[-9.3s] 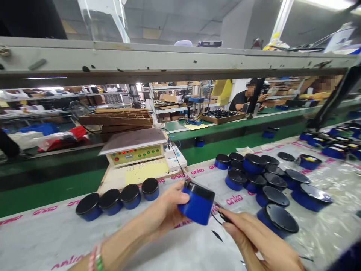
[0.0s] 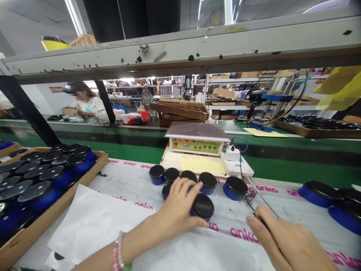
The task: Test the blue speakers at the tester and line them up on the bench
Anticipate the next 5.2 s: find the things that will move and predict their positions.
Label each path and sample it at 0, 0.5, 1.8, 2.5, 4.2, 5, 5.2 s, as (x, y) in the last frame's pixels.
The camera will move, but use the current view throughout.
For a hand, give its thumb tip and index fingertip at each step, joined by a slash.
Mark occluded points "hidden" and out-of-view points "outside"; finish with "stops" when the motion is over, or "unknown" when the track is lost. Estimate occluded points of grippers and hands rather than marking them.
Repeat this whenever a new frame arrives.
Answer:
blue speaker with black top: (157, 175) (153, 174) (139, 166) (120, 171) stops
blue speaker with black top: (171, 175) (171, 175) hidden (172, 175) (135, 169) stops
blue speaker with black top: (188, 177) (188, 177) (188, 177) hidden (167, 173) (189, 178) (189, 178)
blue speaker with black top: (167, 193) (167, 193) (167, 193) (167, 193) (167, 193) (190, 202) (188, 202)
blue speaker with black top: (202, 209) (202, 209) (202, 209) (202, 209) (202, 209) (207, 206) (217, 203)
black test cable: (246, 196) (245, 177) (223, 167) (227, 169) hidden (274, 204) (278, 199)
left hand: (198, 212)/(196, 180) (160, 181)/(156, 164) (143, 171)/(135, 154) (172, 180)/(174, 167) (168, 170)/(163, 161) (198, 219)/(193, 184) (169, 186)/(164, 166)
right hand: (243, 217)/(256, 227) (164, 177)/(168, 173) (149, 165)/(153, 160) (183, 182)/(185, 180) unknown

